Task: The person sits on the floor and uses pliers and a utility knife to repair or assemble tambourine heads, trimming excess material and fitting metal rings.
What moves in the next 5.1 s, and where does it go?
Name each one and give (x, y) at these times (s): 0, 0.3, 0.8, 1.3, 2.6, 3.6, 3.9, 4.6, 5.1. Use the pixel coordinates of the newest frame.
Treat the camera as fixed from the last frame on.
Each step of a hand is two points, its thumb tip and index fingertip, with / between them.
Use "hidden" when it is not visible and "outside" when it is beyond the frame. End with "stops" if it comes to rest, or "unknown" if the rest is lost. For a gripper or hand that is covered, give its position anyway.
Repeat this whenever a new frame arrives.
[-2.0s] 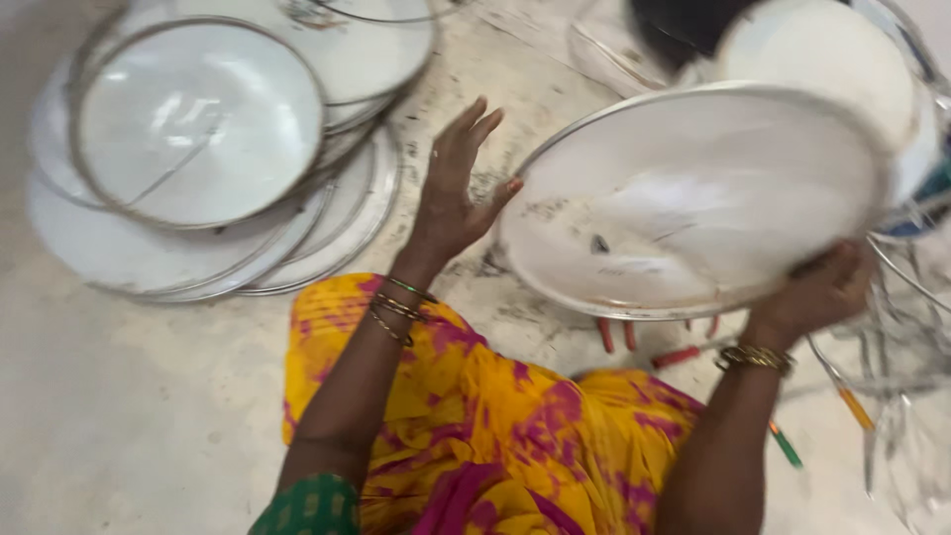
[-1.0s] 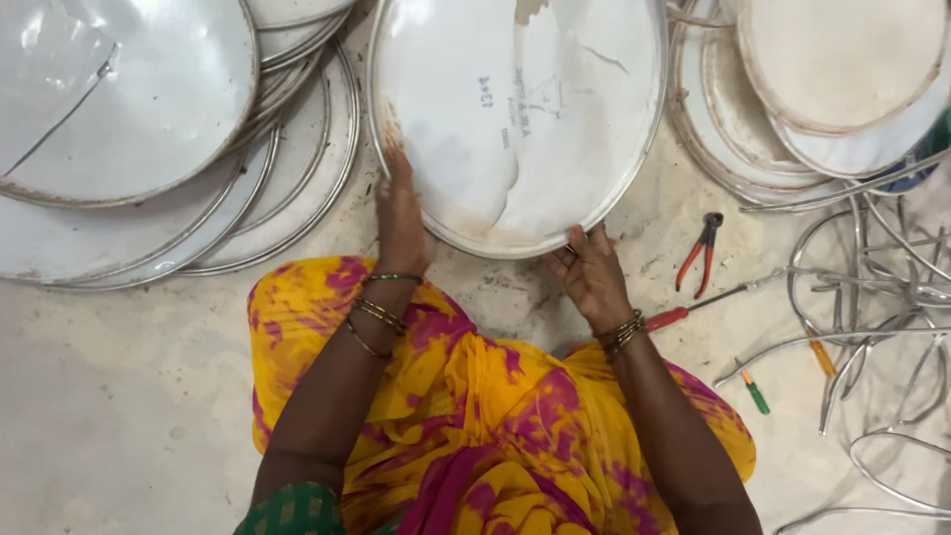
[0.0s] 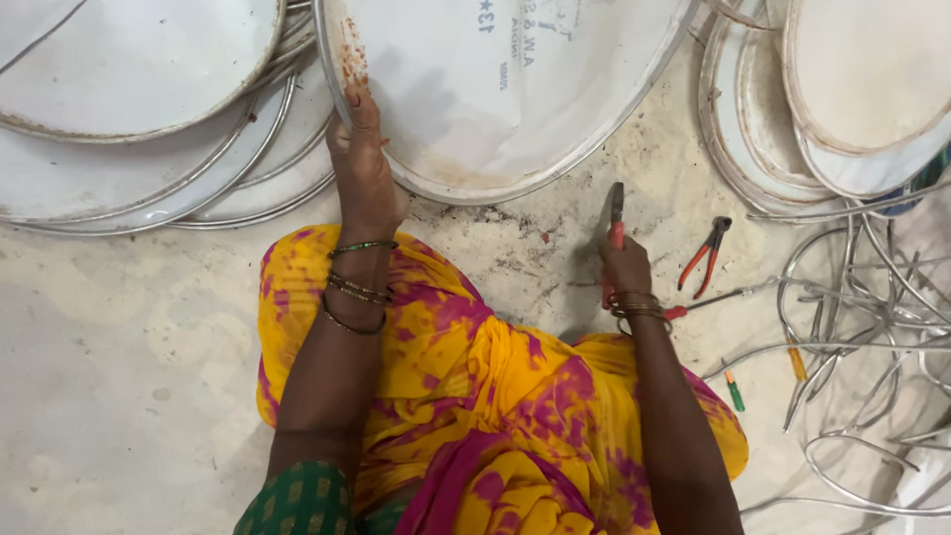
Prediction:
torn white drum head with metal rim: (505, 52) (480, 56) (474, 56) (482, 59) (906, 216) (791, 320) (816, 73) (560, 100) (596, 39)
large red-handled pliers: (614, 241) (596, 230) (580, 236) (577, 239) (612, 232) (624, 222) (628, 219) (614, 293) (638, 284)
left hand: (357, 95)/(382, 102) (346, 91)/(371, 88) (326, 76)/(359, 64) (339, 80)/(370, 80) (717, 221)/(762, 202) (736, 375)/(776, 360) (664, 49)/(674, 31) (452, 130)/(461, 112) outside
right hand: (601, 244)/(606, 249) (602, 249)/(585, 226) (585, 263)/(570, 263) (577, 262)/(566, 243) (591, 240)/(593, 255) (665, 278)/(690, 284) (598, 230)/(598, 246) (572, 312)/(589, 271) (600, 274)/(606, 265)

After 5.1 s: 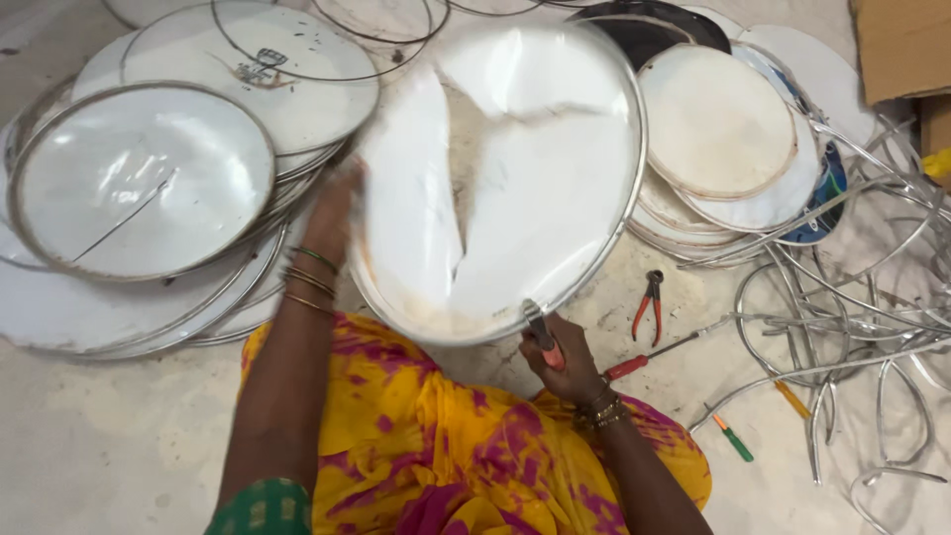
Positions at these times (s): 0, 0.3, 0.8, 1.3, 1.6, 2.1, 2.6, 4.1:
torn white drum head with metal rim: (498, 181) (434, 115) (640, 321) (456, 131) (500, 192) (541, 241) (410, 117) (466, 180)
large red-handled pliers: (545, 340) (541, 292) (544, 295) (548, 299) (542, 341) (533, 339) (515, 293) (511, 340)
left hand: (357, 178)/(368, 174) (236, 95)/(250, 99) (616, 400)/(615, 370) (286, 86)/(299, 99) (405, 207)/(398, 220) (482, 263)/(474, 286) (230, 96)/(253, 102) (378, 177)/(372, 196)
right hand: (522, 341)/(528, 335) (524, 310)/(527, 314) (535, 322)/(540, 343) (529, 325)/(541, 330) (522, 365)/(532, 347) (512, 348)/(518, 338) (507, 315)/(511, 320) (503, 375)/(514, 350)

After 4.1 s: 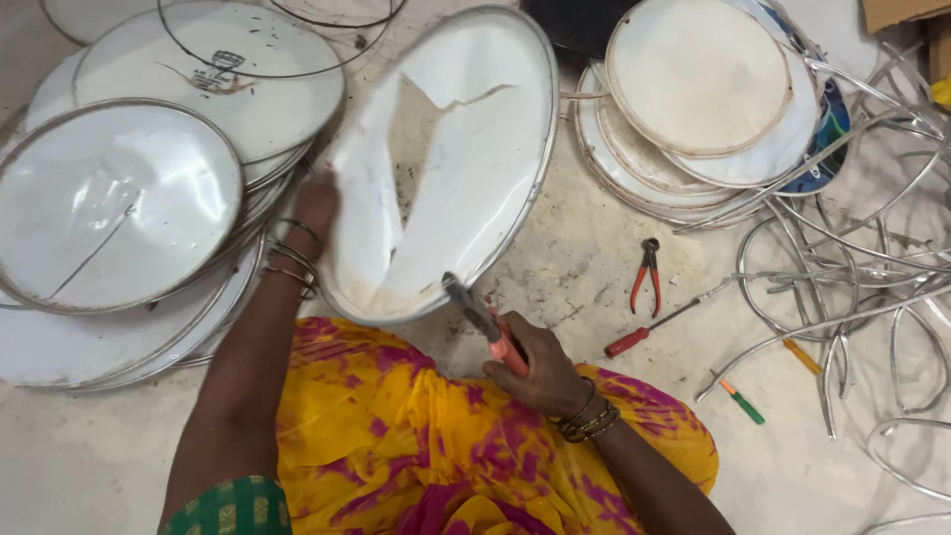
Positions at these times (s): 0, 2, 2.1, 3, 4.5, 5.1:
torn white drum head with metal rim: (441, 166) (542, 106) (467, 95) (543, 257) (443, 105) (444, 164)
large red-handled pliers: (490, 330) (541, 273) (538, 268) (492, 358) (541, 256) (483, 337)
left hand: (349, 173)/(347, 194) (399, 136)/(390, 115) (282, 66)/(274, 38) (524, 291)/(525, 301) (266, 99)/(304, 114) (370, 172)/(353, 156)
right hand: (485, 367)/(494, 340) (525, 299)/(534, 310) (524, 302)/(535, 307) (496, 372)/(482, 327) (529, 288)/(537, 278) (484, 361)/(485, 315)

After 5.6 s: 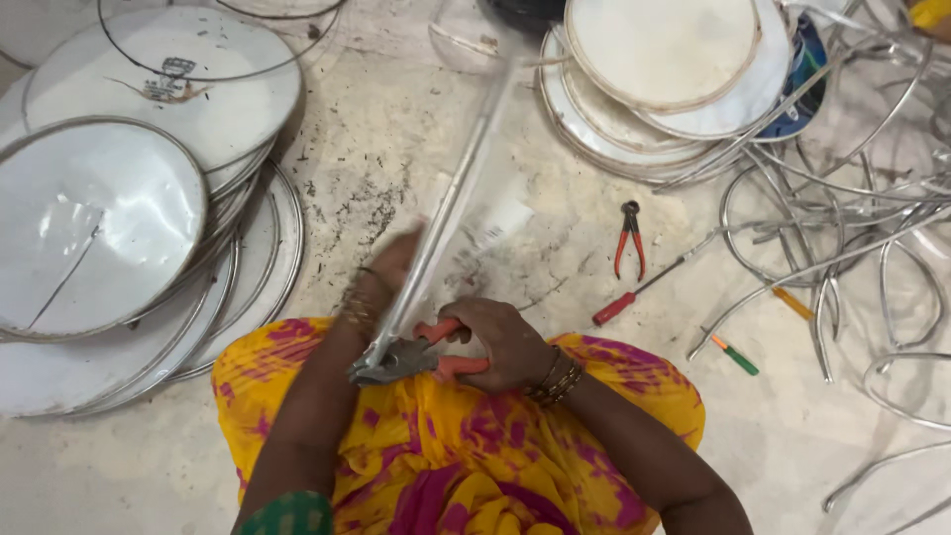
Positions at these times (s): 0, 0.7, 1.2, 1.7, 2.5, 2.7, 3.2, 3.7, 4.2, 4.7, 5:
torn white drum head with metal rim: (453, 215) (505, 156) (545, 164) (366, 128) (388, 133) (283, 105) (593, 303) (348, 90) (505, 234) (330, 123) (438, 118)
large red-handled pliers: (423, 354) (512, 254) (517, 259) (475, 311) (485, 311) (485, 261) (494, 261) (504, 261) (445, 364) (492, 281) (508, 258)
left hand: (429, 230)/(439, 248) (373, 255)/(377, 246) (414, 242)/(411, 230) (243, 148)/(253, 147) (249, 163)/(284, 169) (73, 152)/(123, 146) (575, 390)/(564, 347) (151, 118)/(181, 109) (495, 268)/(495, 289) (181, 158)/(196, 148) (302, 196)/(308, 190)
right hand: (443, 376)/(445, 323) (502, 285)/(516, 302) (506, 287)/(520, 300) (472, 352)/(481, 315) (477, 337)/(478, 305) (484, 300)/(495, 291) (521, 279)/(526, 287) (500, 311)/(512, 298) (462, 393)/(455, 348) (490, 323)/(493, 298) (500, 298)/(506, 302)

